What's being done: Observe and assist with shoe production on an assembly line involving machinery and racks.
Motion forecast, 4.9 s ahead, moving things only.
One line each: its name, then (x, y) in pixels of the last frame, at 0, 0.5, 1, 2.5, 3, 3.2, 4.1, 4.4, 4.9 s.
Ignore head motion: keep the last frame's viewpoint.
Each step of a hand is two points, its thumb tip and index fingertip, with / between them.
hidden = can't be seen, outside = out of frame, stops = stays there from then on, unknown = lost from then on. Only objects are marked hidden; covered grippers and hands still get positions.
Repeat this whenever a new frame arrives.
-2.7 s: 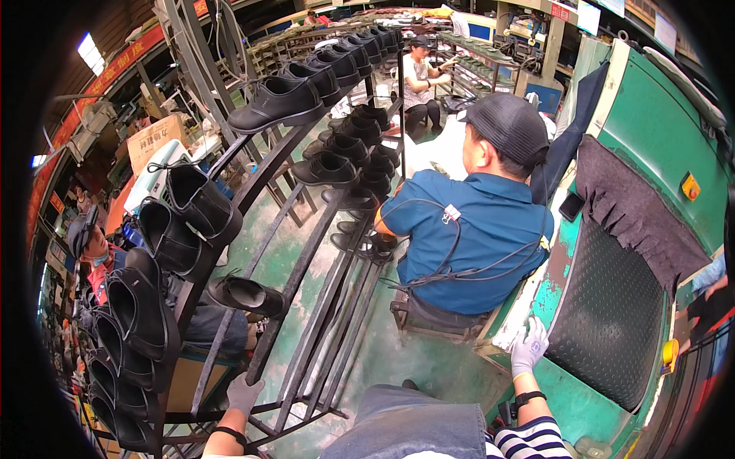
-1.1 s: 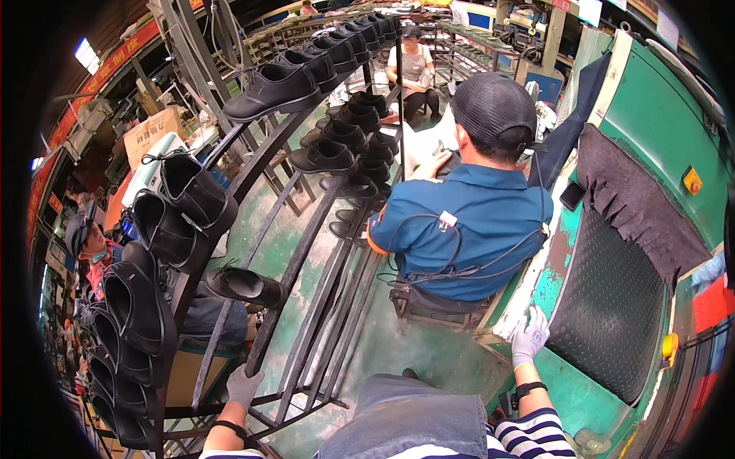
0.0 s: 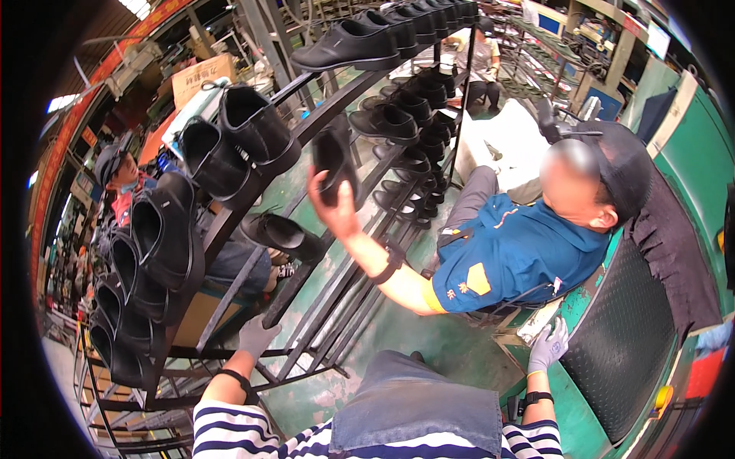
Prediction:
black lace-up shoe: (284, 236) (284, 236) (284, 236) (215, 330) stops
black lace-up shoe: (335, 163) (335, 163) (335, 163) (223, 356) (220, 353) (197, 358) stops
left hand: (280, 329)/(266, 318) (282, 328)/(270, 323) (283, 328)/(269, 320) (225, 357)/(219, 348) (221, 352)/(208, 346) (238, 360)/(212, 342) (267, 322)/(247, 307) (323, 280)/(305, 263) (329, 263)/(317, 260)
right hand: (549, 327)/(559, 318) (552, 326)/(560, 319) (552, 326)/(561, 319) (254, 349)/(253, 306) (308, 341)/(317, 304) (426, 308)/(441, 283) (551, 311)/(563, 299) stops

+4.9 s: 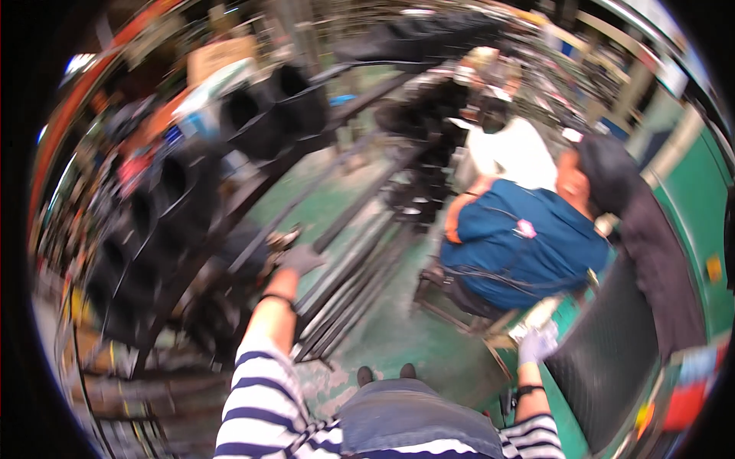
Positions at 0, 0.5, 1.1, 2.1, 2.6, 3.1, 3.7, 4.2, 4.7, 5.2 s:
left hand: (357, 255)/(345, 249) (348, 256)/(340, 238) (341, 249)/(339, 243) (345, 252)/(339, 246) (345, 252)/(339, 246) (344, 251)/(337, 246) (343, 252)/(338, 245) (340, 252)/(334, 246) (356, 254)/(343, 242) (358, 256)/(349, 232)

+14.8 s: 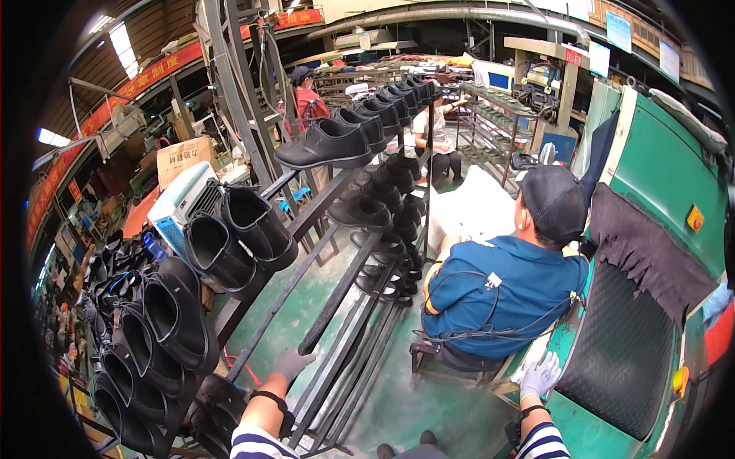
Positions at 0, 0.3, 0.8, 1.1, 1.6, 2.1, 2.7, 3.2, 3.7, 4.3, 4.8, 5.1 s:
left hand: (315, 359)/(300, 356) (314, 352)/(301, 336) (314, 351)/(298, 348) (314, 350)/(297, 347) (314, 350)/(298, 344) (312, 349)/(296, 343) (312, 349)/(297, 340) (311, 350)/(297, 342) (313, 349)/(300, 341) (314, 353)/(299, 349) stops

